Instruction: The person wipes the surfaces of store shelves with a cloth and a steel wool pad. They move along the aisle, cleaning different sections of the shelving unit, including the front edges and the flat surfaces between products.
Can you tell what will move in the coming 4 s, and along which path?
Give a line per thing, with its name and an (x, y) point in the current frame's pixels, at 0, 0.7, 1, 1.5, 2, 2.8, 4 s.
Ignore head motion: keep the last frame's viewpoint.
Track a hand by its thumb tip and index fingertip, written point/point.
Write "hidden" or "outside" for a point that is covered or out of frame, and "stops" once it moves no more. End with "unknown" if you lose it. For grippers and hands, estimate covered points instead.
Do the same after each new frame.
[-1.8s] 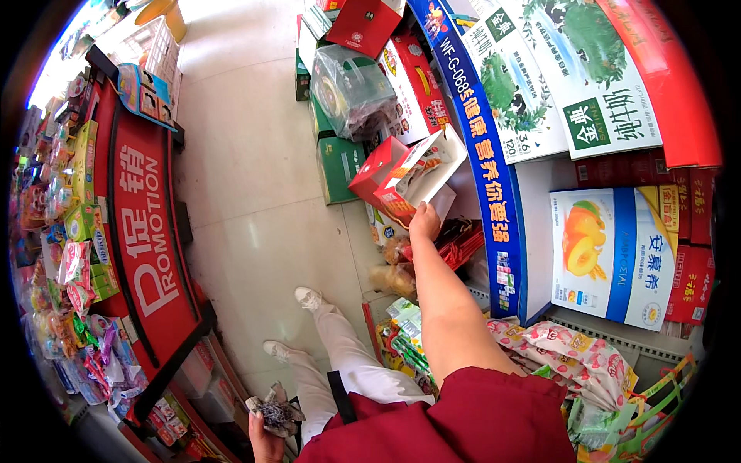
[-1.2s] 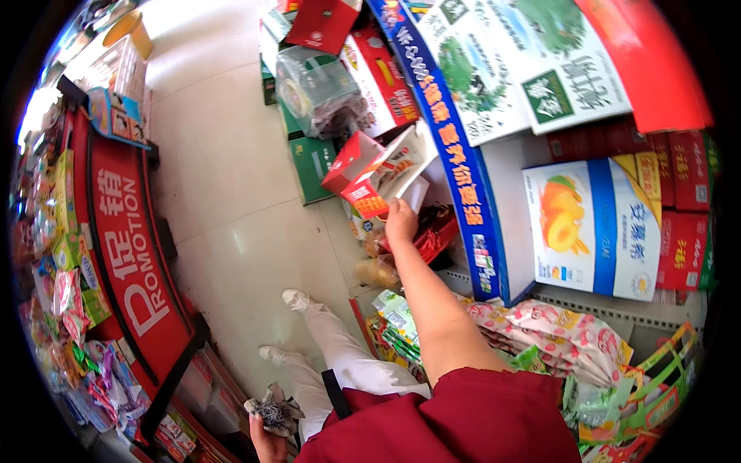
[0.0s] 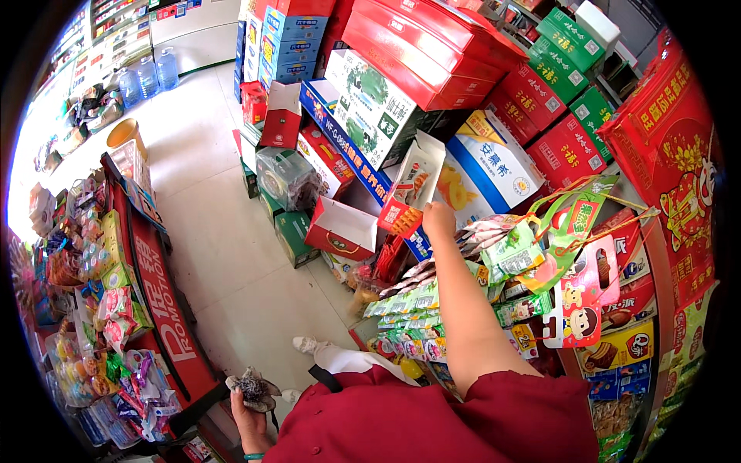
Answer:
open orange and white cardboard box: (412, 185) (425, 183) (417, 192) (398, 301) hidden hidden hidden
crumpled gray cloth: (256, 397) (259, 402) (253, 402) (247, 442) outside outside outside
steel wool pad: (251, 387) (254, 391) (248, 388) (241, 441) outside outside outside
left hand: (237, 389)/(243, 377) (241, 395)/(245, 382) (236, 392)/(234, 380) (232, 445)/(227, 435) outside outside outside
right hand: (426, 204)/(429, 211) (453, 195)/(455, 196) (414, 167)/(419, 172) (252, 443)/(222, 442) outside outside (133, 443)/(136, 445)

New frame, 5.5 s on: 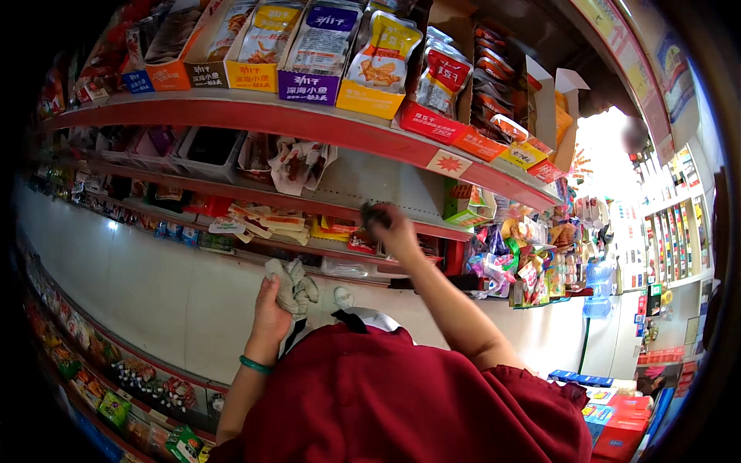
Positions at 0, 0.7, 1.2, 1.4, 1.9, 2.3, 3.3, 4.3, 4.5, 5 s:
crumpled gray cloth: (293, 287) (292, 320) (296, 320) (302, 326) (308, 327) (307, 325) (313, 340) stops
steel wool pad: (374, 216) (404, 187) (377, 183) (368, 182) hidden hidden hidden (391, 127) (422, 144) (392, 130)
left hand: (271, 275)/(285, 266) (266, 325)/(274, 311) (277, 318)/(289, 308) (283, 324)/(293, 315) (290, 330)/(299, 321) (290, 330)/(300, 322) (296, 340)/(303, 332) stops
right hand: (370, 223)/(371, 211) (405, 173)/(401, 164) (391, 163)/(392, 155) (374, 177)/(373, 167) (397, 156)/(398, 149) (402, 155)/(403, 148) (390, 144)/(393, 136) (401, 134)/(402, 133) (412, 140)/(415, 139) (399, 139)/(404, 136)

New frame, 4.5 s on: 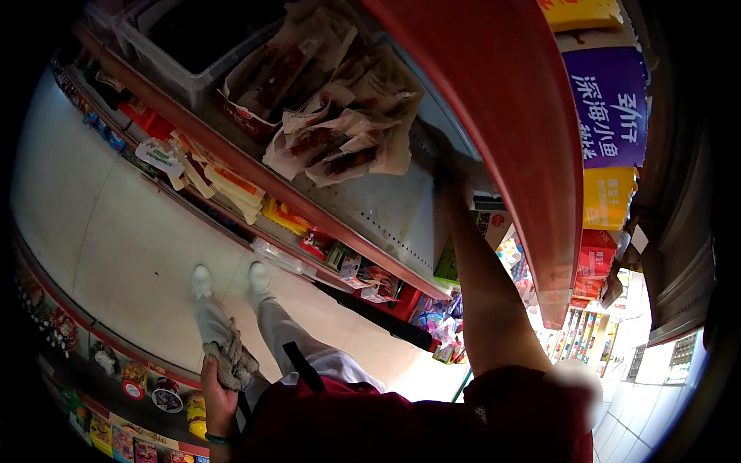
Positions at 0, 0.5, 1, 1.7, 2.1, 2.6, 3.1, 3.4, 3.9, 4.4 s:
steel wool pad: (441, 169) (418, 135) (429, 120) (422, 121) (413, 121) (411, 151) (408, 182) (393, 165) (415, 178) (417, 154)
right hand: (434, 160)/(435, 159) (421, 151)/(426, 149) (433, 135)/(441, 139) (420, 124)/(418, 125) (404, 115)/(408, 109) (373, 147)/(375, 134) (406, 182)/(408, 173) (403, 171)/(407, 163) (412, 174)/(415, 169) (407, 156)/(414, 149)

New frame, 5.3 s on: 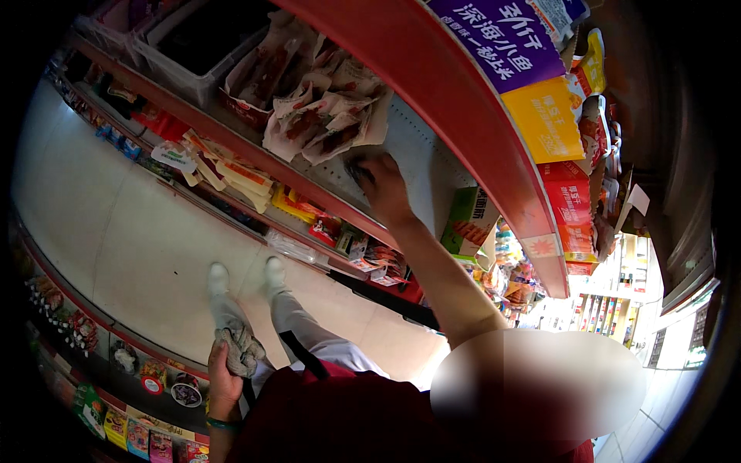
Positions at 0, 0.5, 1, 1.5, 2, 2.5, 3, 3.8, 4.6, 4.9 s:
steel wool pad: (360, 169) (394, 205) (408, 225) (380, 210) (348, 191) (357, 193) (353, 164) (354, 181) (335, 172) (342, 160)
right hand: (372, 182)/(373, 169) (391, 209)/(390, 197) (403, 227)/(398, 214) (388, 222)/(381, 213) (366, 207)/(359, 197) (358, 200)/(352, 188) (355, 170)/(355, 154) (356, 185)/(354, 170) (339, 176)/(344, 157) (334, 148)/(348, 130)

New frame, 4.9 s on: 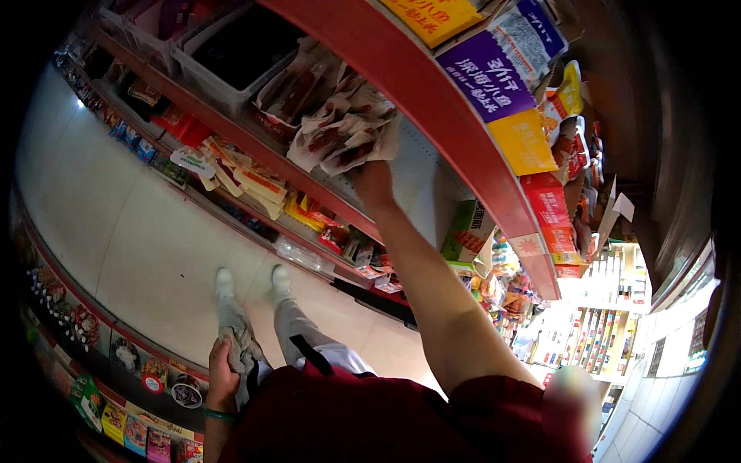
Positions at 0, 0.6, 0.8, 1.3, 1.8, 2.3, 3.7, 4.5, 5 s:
crumpled gray cloth: (241, 348) (239, 347) (238, 351) (242, 350) (245, 346) (251, 353) (253, 352) stops
steel wool pad: (353, 172) (399, 150) (357, 193) (384, 177) (424, 161) (418, 185) (438, 174) (445, 162) (431, 121)
left hand: (226, 339)/(236, 332) (222, 339)/(234, 335) (222, 342)/(232, 336) (229, 343)/(235, 335) (232, 338)/(241, 332) (236, 342)/(243, 334) (237, 344)/(244, 336) stops
right hand: (347, 161)/(359, 146) (379, 163)/(387, 153) (361, 191)/(368, 180) (394, 181)/(399, 171) (417, 160)/(425, 157) (414, 196)/(422, 189) (426, 173)/(431, 168) (440, 155)/(447, 156) (423, 127)/(429, 126)

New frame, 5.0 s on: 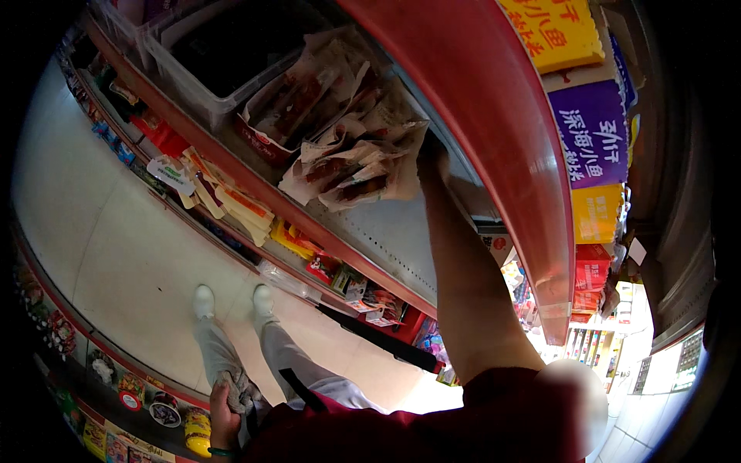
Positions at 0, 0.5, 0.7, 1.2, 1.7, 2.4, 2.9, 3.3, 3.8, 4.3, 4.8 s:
crumpled gray cloth: (240, 390) (237, 392) (236, 386) (239, 389) (237, 387) (253, 379) (263, 384) (265, 383) (260, 383) (255, 386) (243, 391)
steel wool pad: (430, 141) (404, 163) (388, 177) (347, 214) (398, 252) (371, 228) (392, 260) (354, 230) (342, 221) (343, 196) hidden
left hand: (222, 384)/(230, 373) (221, 385)/(227, 377) (220, 380)/(225, 371) (221, 379)/(230, 367) (222, 382)/(228, 371) (235, 375)/(244, 363) (246, 381)/(250, 368) (248, 377)/(254, 366) (245, 376)/(250, 366) (238, 379)/(245, 369) (228, 384)/(235, 375)
right hand: (422, 147)/(427, 147) (375, 168)/(379, 154) (382, 177)/(389, 158) (361, 214)/(368, 196) (395, 255)/(396, 244) (379, 235)/(380, 226) (392, 267)/(388, 258) (359, 244)/(357, 230) (345, 232)/(348, 212) (335, 195)/(348, 178) (346, 174)/(364, 157)

